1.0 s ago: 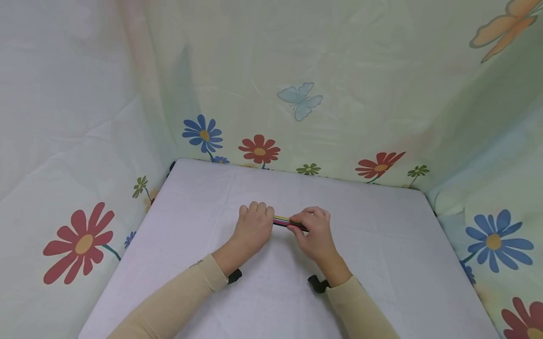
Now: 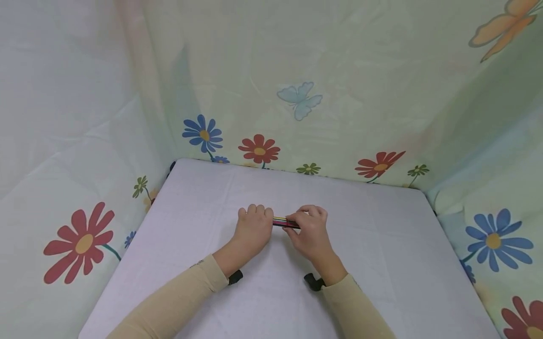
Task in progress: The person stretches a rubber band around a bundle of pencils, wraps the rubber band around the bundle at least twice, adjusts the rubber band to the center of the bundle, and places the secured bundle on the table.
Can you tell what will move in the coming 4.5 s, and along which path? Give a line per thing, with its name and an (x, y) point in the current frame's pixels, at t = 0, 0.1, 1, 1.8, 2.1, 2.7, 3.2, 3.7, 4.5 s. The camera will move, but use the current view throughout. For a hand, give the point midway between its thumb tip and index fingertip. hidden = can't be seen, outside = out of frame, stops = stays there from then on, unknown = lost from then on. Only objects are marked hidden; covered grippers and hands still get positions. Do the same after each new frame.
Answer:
red rubber band: (286, 222) (284, 222) hidden (283, 224) (281, 219) (277, 219) stops

